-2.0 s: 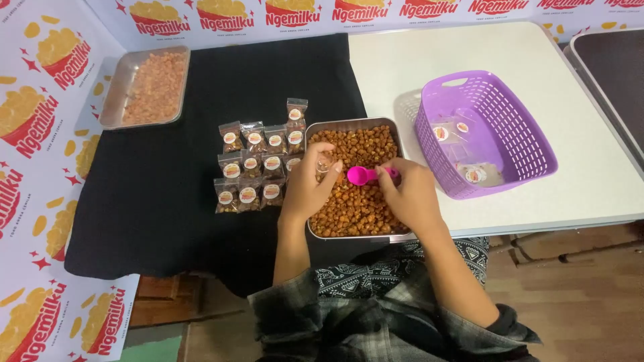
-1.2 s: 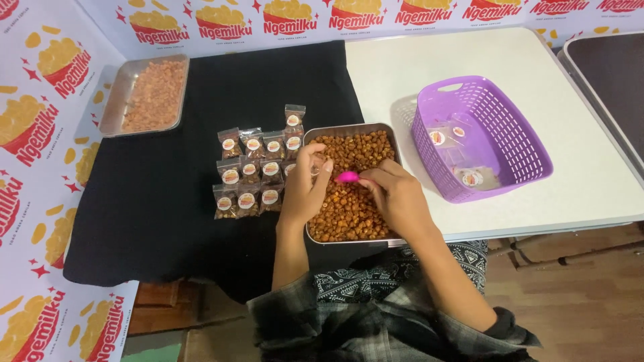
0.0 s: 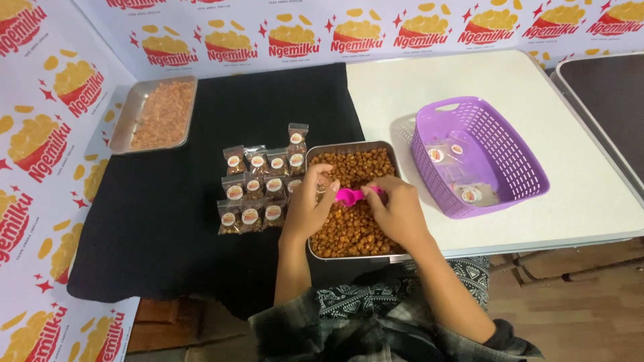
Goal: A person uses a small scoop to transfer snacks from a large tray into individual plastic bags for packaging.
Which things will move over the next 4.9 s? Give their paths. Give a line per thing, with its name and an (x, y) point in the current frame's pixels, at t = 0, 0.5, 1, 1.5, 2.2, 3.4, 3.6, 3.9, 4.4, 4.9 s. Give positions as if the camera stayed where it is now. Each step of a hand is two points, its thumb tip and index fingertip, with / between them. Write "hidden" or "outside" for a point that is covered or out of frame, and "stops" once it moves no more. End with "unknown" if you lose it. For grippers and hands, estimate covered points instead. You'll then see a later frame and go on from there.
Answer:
small clear plastic bag: (322, 187) (322, 187) (321, 189) (318, 187) (319, 188) (319, 187) (319, 187) (319, 190) (320, 189) (332, 196)
left hand: (335, 178)/(334, 168) (335, 179)/(332, 168) (336, 179)/(332, 167) (333, 179)/(327, 166) (332, 178)/(329, 168) (335, 179)/(330, 168) (334, 179)/(330, 169) (333, 179)/(331, 169) (334, 180)/(331, 169) (340, 204)/(339, 183)
right hand: (365, 191)/(364, 192) (370, 192)/(365, 191) (360, 200)/(355, 201) (350, 195)/(346, 195) (367, 187)/(365, 191) (365, 194)/(364, 198) (358, 199)/(358, 203) (365, 200)/(363, 203) (375, 194)/(371, 198) (366, 189)/(362, 185)

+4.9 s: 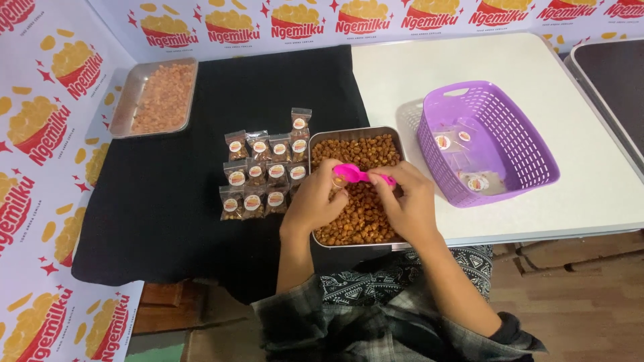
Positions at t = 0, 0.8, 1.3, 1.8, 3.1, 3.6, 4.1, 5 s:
pink plastic scoop: (361, 176) (374, 178) (341, 216) (361, 219) (348, 212) (353, 212) (362, 202) (365, 178)
small clear plastic bag: (336, 183) (320, 172) (315, 179) (316, 176) (319, 177) (317, 175) (316, 175) (326, 183)
left hand: (344, 192)/(343, 170) (325, 165)/(326, 150) (302, 166)/(307, 146) (306, 165)/(312, 148) (311, 164)/(320, 150) (313, 164)/(322, 151) (322, 168)/(325, 154) (342, 178)/(335, 154)
right hand: (371, 176)/(367, 173) (384, 184)/(377, 182) (350, 208)/(350, 212) (368, 212)/(362, 218) (353, 209)/(352, 213) (362, 203)/(362, 211) (376, 196)/(370, 200) (379, 179)/(374, 174)

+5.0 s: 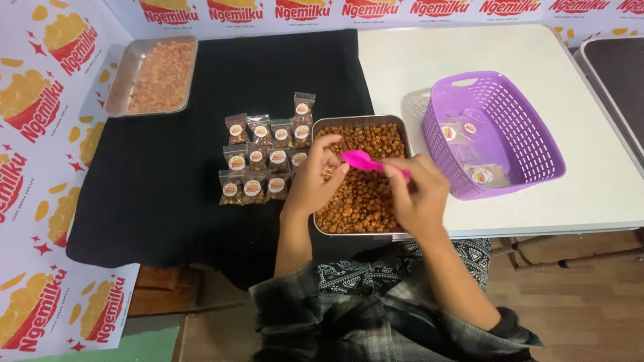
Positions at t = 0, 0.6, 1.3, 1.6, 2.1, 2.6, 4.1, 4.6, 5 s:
pink plastic scoop: (370, 164) (363, 190) (364, 192) (359, 191) (350, 193) (359, 193) (361, 192) (373, 188) (388, 182)
right hand: (385, 166)/(380, 161) (367, 185)/(366, 188) (368, 187)/(366, 189) (360, 190)/(360, 190) (352, 199)/(351, 200) (368, 185)/(366, 193) (368, 182)/(371, 192) (380, 177)/(385, 186) (388, 173)/(403, 178)

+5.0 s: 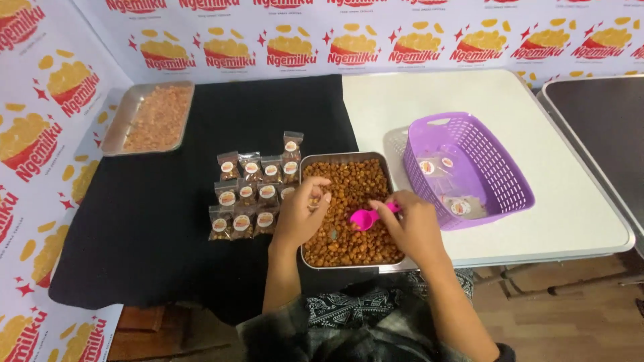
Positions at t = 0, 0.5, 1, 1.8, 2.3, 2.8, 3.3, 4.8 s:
pink plastic scoop: (371, 215) (385, 205) (374, 202) (356, 211) (335, 233) (353, 221) (352, 221) (342, 225)
small clear plastic bag: (314, 201) (325, 210) (328, 211) (317, 204) stops
left hand: (327, 193)/(328, 183) (343, 206)/(341, 185) (347, 213)/(341, 185) (331, 198)/(319, 169) (329, 198)/(319, 172) (329, 199)/(321, 175) (331, 201)/(323, 177) (333, 201)/(328, 181)
right hand: (372, 207)/(386, 211) (390, 191)/(406, 209) (382, 191)/(390, 205) (359, 200)/(364, 206) (332, 225)/(340, 229) (351, 210)/(362, 215) (349, 216)/(359, 221) (335, 228)/(341, 228)

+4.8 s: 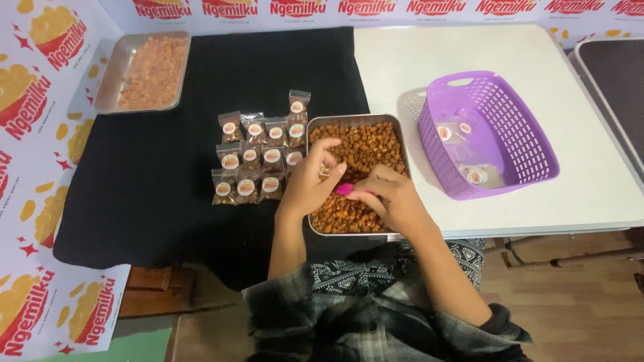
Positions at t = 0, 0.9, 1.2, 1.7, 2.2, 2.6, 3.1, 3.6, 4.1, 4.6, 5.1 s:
pink plastic scoop: (352, 190) (353, 188) (362, 183) (370, 162) (367, 170) (413, 170) (403, 167) (375, 159) (406, 163) (387, 169) (391, 164)
left hand: (343, 164)/(338, 143) (344, 165)/(340, 144) (344, 164)/(339, 144) (355, 174)/(350, 136) (356, 173)/(347, 131) (356, 168)/(345, 135) (354, 167)/(346, 137) (353, 164)/(346, 136) (351, 166)/(346, 141) stops
right hand: (345, 193)/(351, 193) (348, 180)/(355, 187) (365, 168)/(368, 182) (376, 153)/(374, 159) (368, 182)/(377, 176) (404, 170)/(408, 167) (400, 159)/(404, 163) (374, 150)/(375, 154) (397, 157)/(403, 162) (380, 164)/(385, 167) (383, 158)/(387, 161)

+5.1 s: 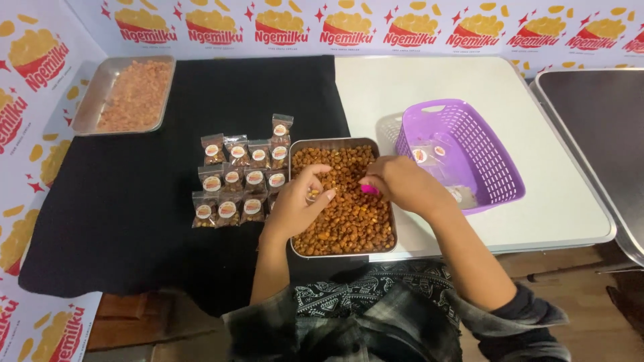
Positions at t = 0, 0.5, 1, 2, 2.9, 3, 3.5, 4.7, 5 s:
pink plastic scoop: (370, 187) (376, 185) (370, 193) (375, 189) (384, 179) (381, 178) (379, 180) (373, 187) (376, 188)
left hand: (331, 190)/(328, 169) (334, 190)/(328, 170) (331, 193)/(326, 170) (339, 200)/(338, 167) (339, 192)/(322, 153) (337, 188)/(321, 153) (336, 188)/(320, 153) (337, 189)/(325, 156) (337, 188)/(326, 156)
right hand: (362, 181)/(366, 184) (382, 171)/(383, 183) (370, 188)/(369, 192) (400, 177)/(382, 185) (387, 180)/(383, 173) (385, 180)/(381, 174) (380, 181)/(377, 177) (375, 185)/(371, 185) (386, 181)/(377, 184)

